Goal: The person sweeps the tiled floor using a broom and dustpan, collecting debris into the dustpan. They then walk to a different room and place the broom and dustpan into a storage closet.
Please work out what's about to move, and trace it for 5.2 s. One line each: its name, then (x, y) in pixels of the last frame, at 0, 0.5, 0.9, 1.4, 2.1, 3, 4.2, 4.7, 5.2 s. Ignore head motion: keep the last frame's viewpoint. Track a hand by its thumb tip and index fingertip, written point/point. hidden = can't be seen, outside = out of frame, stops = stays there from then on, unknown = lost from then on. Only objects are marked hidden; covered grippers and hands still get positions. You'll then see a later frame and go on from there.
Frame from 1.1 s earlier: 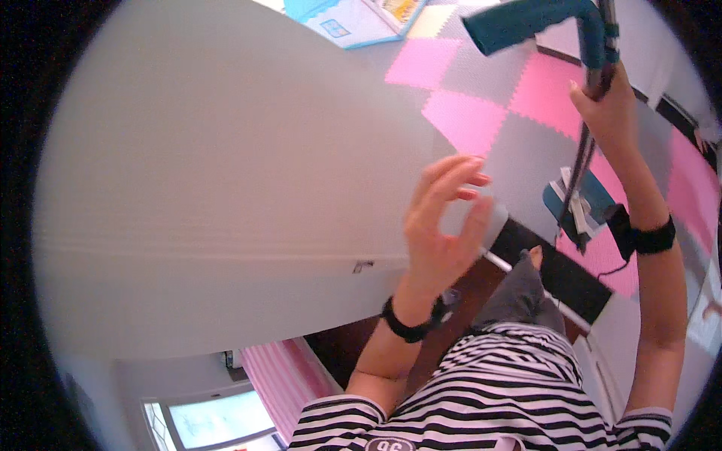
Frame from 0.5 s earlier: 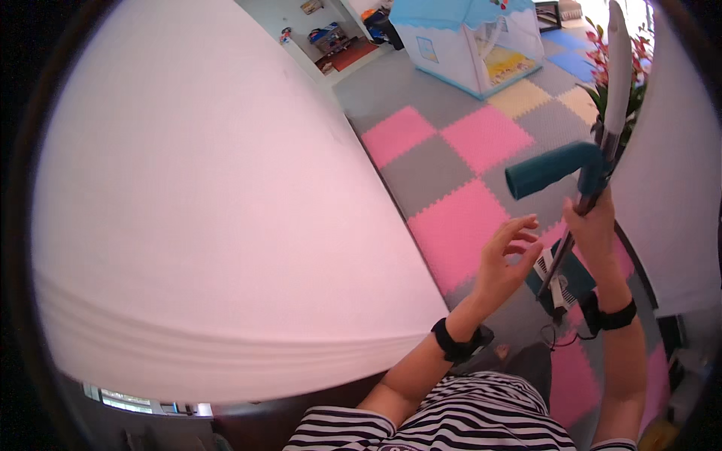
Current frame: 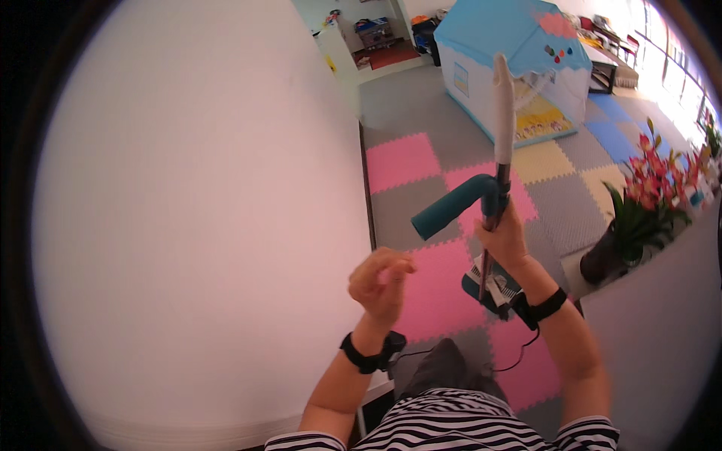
teal broom and dustpan set: (492, 231) (500, 231) (513, 240) (517, 198) (420, 91) (344, 55) (305, 55) (302, 60) (299, 65)
left hand: (395, 253)/(408, 258) (474, 209)/(448, 182) (539, 255)/(502, 205) (522, 195)/(497, 169) (410, 71)/(401, 69) (336, 45)/(332, 46) (298, 55)/(297, 55) (293, 61)/(294, 60) (291, 65)/(292, 65)
right hand: (481, 221)/(491, 208) (487, 232)/(495, 210) (503, 250)/(506, 223) (494, 209)/(490, 187) (410, 106)/(405, 93) (341, 66)/(337, 58) (333, 54)/(333, 53) stops

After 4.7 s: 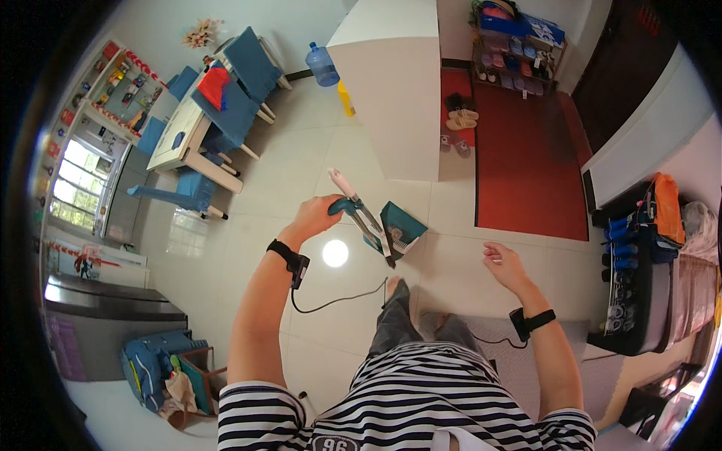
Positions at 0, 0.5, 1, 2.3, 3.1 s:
teal broom and dustpan set: (373, 225) (357, 183) (362, 170) (368, 158) (358, 159)
left hand: (340, 212)/(345, 203) (331, 171)/(337, 164) (336, 157)/(342, 151) (339, 146)/(347, 140) (277, 179)/(264, 160)
right hand: (486, 258)/(486, 244) (466, 227)/(468, 216) (457, 223)/(461, 214) (442, 183)/(442, 179) (358, 190)/(358, 187)

